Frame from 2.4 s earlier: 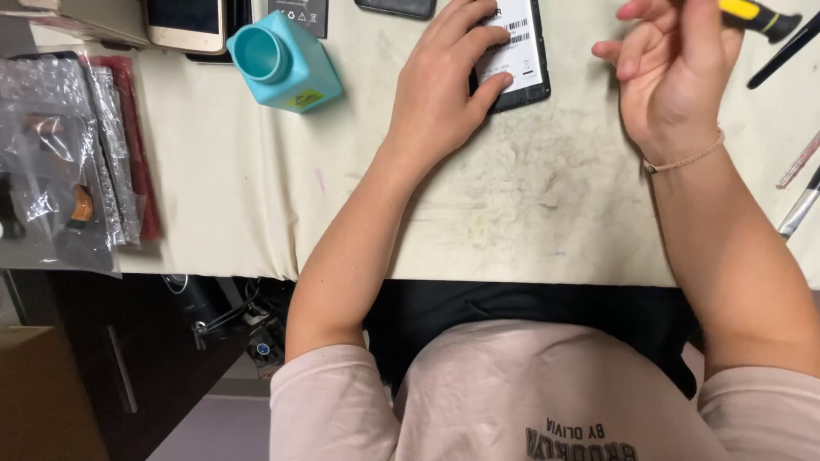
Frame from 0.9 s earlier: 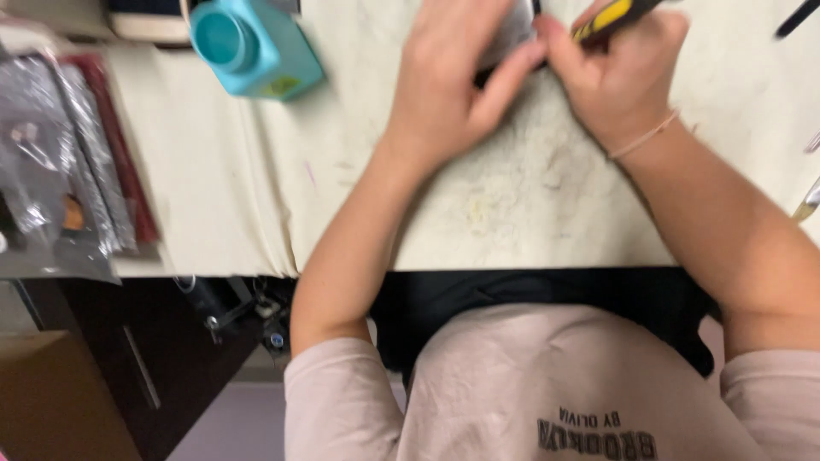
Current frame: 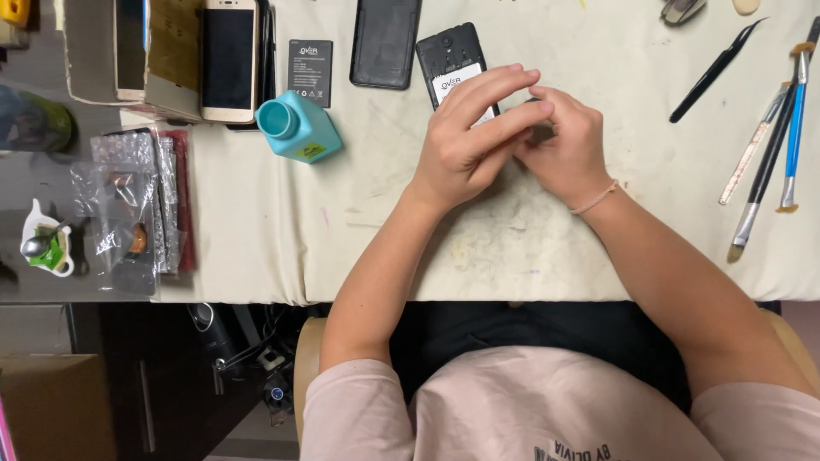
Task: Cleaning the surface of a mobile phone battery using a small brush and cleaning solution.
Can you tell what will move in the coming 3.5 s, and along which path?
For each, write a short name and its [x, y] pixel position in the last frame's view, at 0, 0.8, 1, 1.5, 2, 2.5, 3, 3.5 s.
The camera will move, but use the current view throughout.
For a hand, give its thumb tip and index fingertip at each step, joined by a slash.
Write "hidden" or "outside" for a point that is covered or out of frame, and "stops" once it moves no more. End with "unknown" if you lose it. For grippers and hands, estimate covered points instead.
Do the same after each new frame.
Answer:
open black phone with white label: [457, 85] [446, 87] [444, 85] [443, 84] [446, 83] [445, 83] stops
left hand: [511, 118]/[544, 107] [525, 122]/[547, 104] [529, 125]/[550, 104] [530, 129]/[548, 106] [528, 127]/[544, 102] [530, 130]/[547, 105] [508, 116]/[537, 105] [499, 120]/[535, 110]
right hand: [520, 122]/[523, 122] [521, 125]/[522, 125] [528, 127]/[513, 114] [519, 120]/[515, 109] [525, 122]/[519, 102] [534, 120]/[548, 129] [529, 122]/[544, 129] [523, 128]/[525, 135]

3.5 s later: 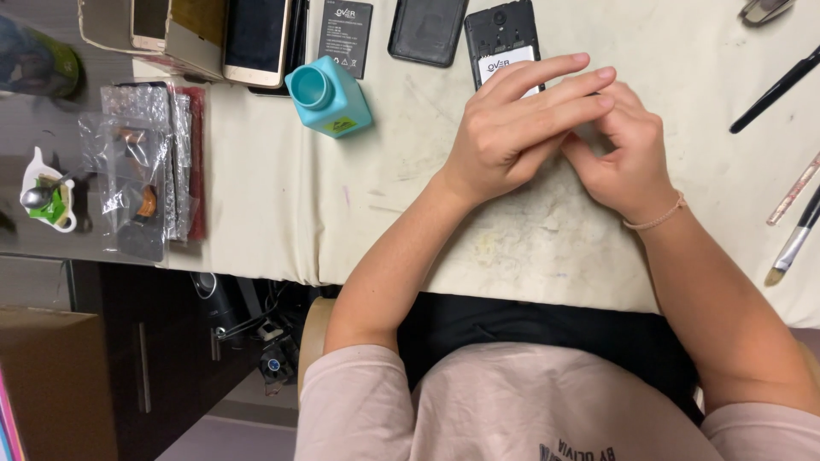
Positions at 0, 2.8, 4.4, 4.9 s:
open black phone with white label: [506, 63] [536, 115] stops
black phone back cover: [429, 15] [570, 101] outside outside
right hand: [574, 121]/[575, 129] [604, 101]/[624, 93] unknown

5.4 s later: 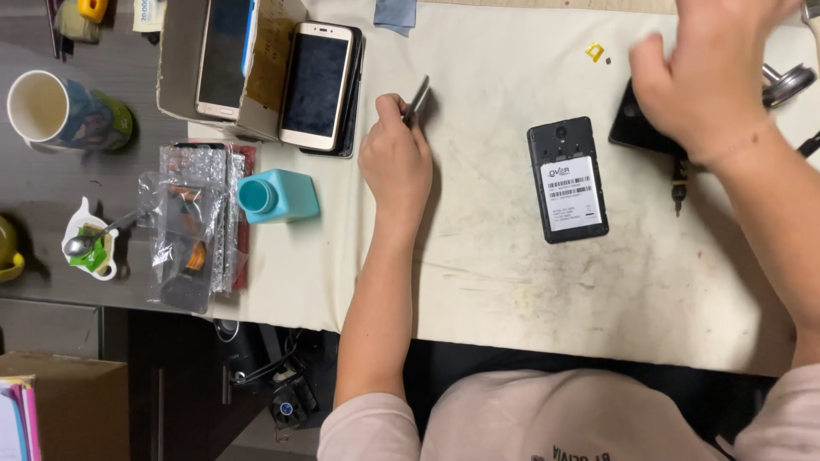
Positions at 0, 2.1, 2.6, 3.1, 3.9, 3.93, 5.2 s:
black phone battery: [416, 101] [432, 131] [477, 138] [479, 131] [467, 129] [468, 127] [480, 163]
small brush with clear pink handle: hidden hidden outside outside outside [818, 289] [566, 215]
left hand: [408, 122]/[398, 111] [378, 123]/[416, 80] [425, 118]/[464, 103] [429, 109]/[470, 92] [415, 100]/[465, 87] [414, 99]/[466, 86] [419, 133]/[508, 138]

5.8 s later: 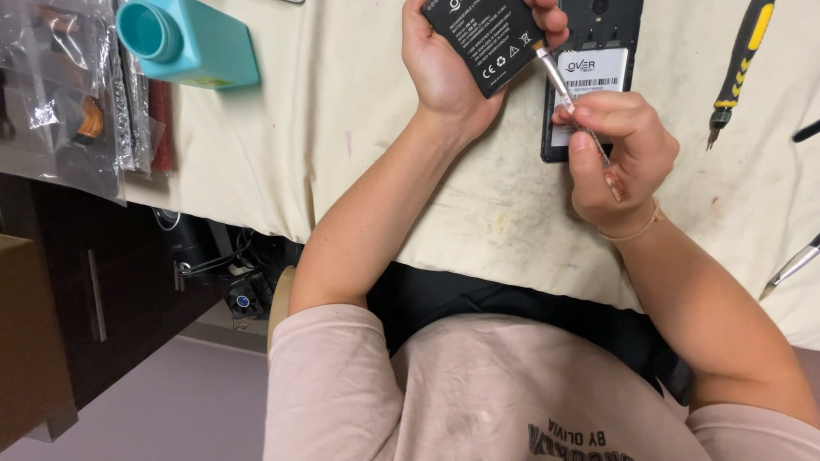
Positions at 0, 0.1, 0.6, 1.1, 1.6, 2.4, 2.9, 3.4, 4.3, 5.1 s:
small brush with clear pink handle: [578, 120] [577, 123] [570, 141] [552, 158] [553, 172] [565, 150] [584, 137] [593, 134] [578, 144] [549, 164]
right hand: [584, 128]/[579, 119] [583, 132]/[580, 122] [571, 144]/[565, 132] [553, 154]/[550, 144] [544, 164]/[538, 157] [555, 148]/[552, 139] [573, 136]/[570, 125] [585, 128]/[581, 116] [569, 141]/[564, 131] [540, 159]/[535, 155]

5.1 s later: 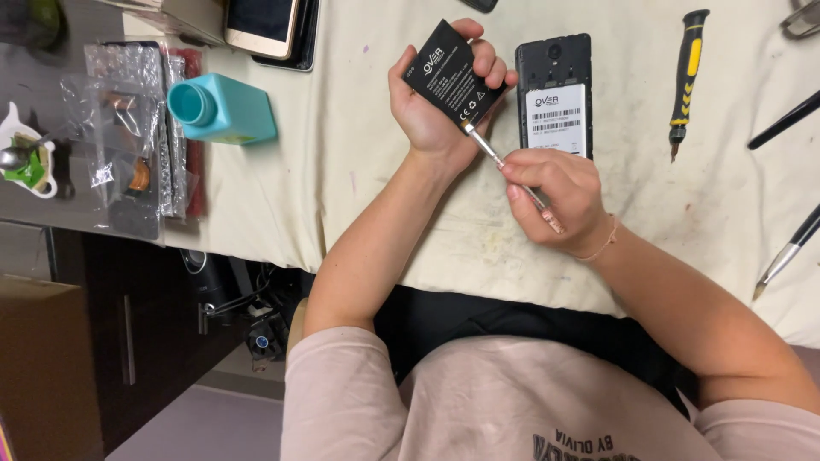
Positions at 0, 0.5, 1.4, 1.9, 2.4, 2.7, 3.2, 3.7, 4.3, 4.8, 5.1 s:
small brush with clear pink handle: [512, 177] [513, 177] [530, 156] [541, 144] [545, 142] [534, 145] [522, 159] [516, 167] [515, 168] [531, 145] [534, 145]
left hand: [412, 46]/[475, 32] [415, 46]/[480, 33] [418, 47]/[493, 31] stops
right hand: [516, 178]/[510, 174] [514, 178]/[509, 174] [534, 156]/[527, 150] [545, 149]/[542, 138] [543, 147]/[539, 136] [533, 154]/[526, 142] [528, 171]/[511, 157] [522, 178]/[505, 165] [526, 175]/[508, 161] [536, 162]/[522, 146] [541, 157]/[531, 139]

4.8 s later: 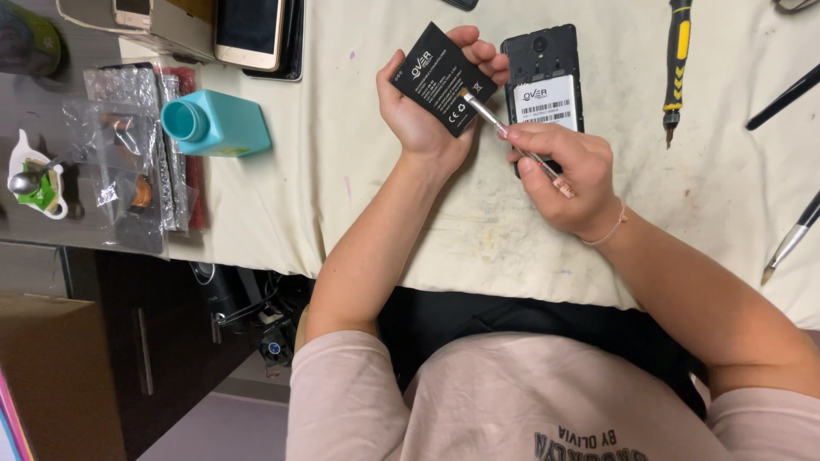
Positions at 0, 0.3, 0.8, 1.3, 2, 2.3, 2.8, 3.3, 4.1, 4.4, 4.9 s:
small brush with clear pink handle: [516, 142] [520, 142] [524, 135] [529, 131] [514, 150] [515, 151] [509, 159] [500, 169] [517, 145] [519, 142] [522, 141]
right hand: [522, 159]/[508, 144] [527, 154]/[516, 137] [533, 148]/[524, 128] [533, 147]/[523, 128] [525, 158]/[514, 143] [520, 163]/[508, 149] [512, 172]/[497, 158] [507, 178]/[493, 165] [522, 159]/[509, 144] [525, 156]/[512, 140] [531, 150]/[518, 133]

